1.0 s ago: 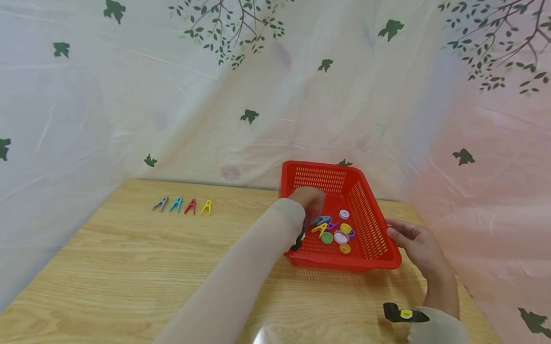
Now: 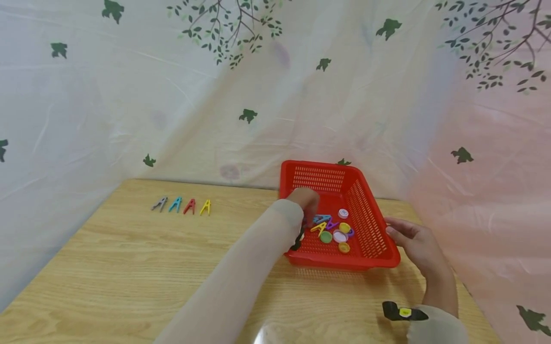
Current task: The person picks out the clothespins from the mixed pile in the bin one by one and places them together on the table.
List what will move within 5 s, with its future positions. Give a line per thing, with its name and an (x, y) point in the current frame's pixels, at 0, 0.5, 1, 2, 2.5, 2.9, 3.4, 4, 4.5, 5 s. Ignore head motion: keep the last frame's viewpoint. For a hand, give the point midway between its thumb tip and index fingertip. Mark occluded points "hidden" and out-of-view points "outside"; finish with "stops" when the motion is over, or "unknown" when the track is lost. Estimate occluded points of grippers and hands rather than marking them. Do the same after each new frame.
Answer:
light blue clothespin: (314, 220) (321, 215) (327, 211) (343, 197) (335, 192) (324, 190) (302, 187) (270, 192) (247, 200) (224, 204)
left hand: (310, 223) (312, 221) (326, 214) (340, 198) (334, 194) (323, 194) (301, 191) (269, 195) (246, 202) (226, 206)

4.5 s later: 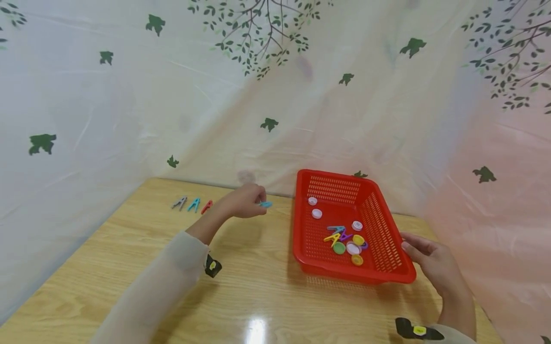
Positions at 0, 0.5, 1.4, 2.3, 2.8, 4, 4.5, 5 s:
light blue clothespin: (265, 204) (243, 208) (209, 209) (177, 208) (173, 212) (168, 217) stops
left hand: (265, 207) (244, 209) (209, 212) (179, 212) (173, 218) (169, 221) (168, 216) (187, 207)

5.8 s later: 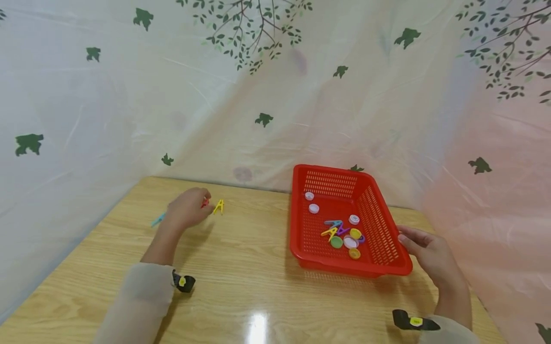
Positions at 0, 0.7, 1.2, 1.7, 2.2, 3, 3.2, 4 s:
left hand: (213, 203) (244, 197) (273, 196) (297, 199) (319, 209) (334, 227) (335, 229) (331, 236)

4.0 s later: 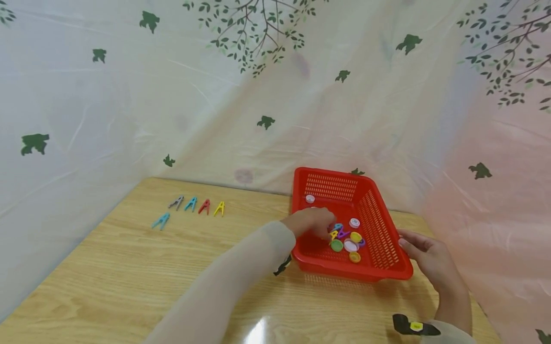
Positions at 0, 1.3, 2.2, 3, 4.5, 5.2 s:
yellow clothespin: (332, 235) (335, 236) (341, 230) (345, 220) (311, 204) (287, 202)
left hand: (331, 239) (331, 240) (336, 235) (343, 225) (308, 209) (283, 208)

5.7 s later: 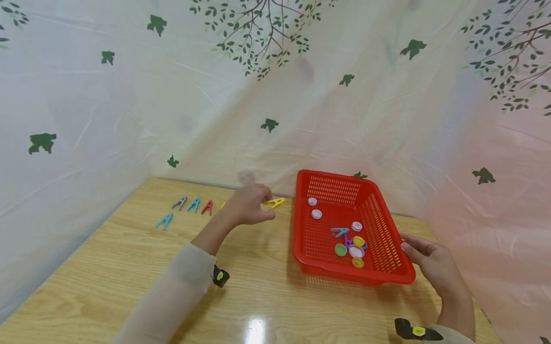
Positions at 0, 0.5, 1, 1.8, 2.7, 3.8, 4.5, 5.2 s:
yellow clothespin: (275, 203) (256, 204) (239, 206) (213, 204) (194, 203) (187, 216) stops
left hand: (271, 208) (253, 209) (237, 210) (212, 209) (195, 209) (186, 226) (190, 219) (191, 223)

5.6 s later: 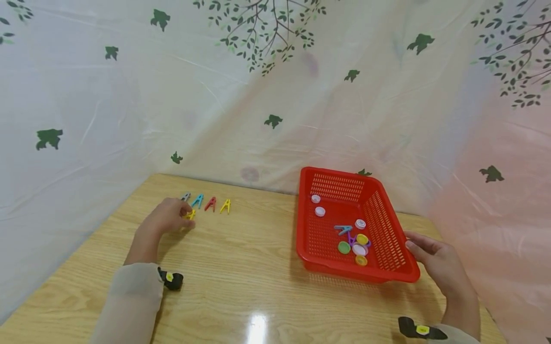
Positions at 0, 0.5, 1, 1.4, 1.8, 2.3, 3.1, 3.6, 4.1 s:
left hand: (195, 219) (200, 211) (216, 209) (239, 205) (256, 200) (284, 200) (321, 208) (338, 218) (341, 224)

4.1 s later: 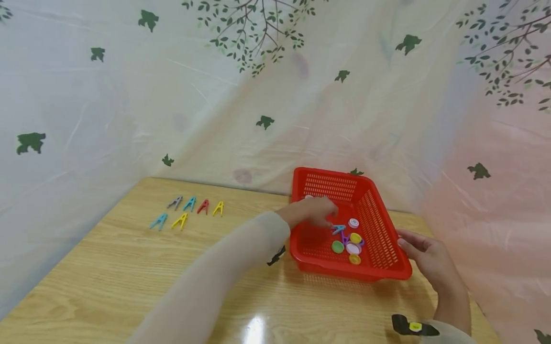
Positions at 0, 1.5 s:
left hand: (335, 224) (336, 238)

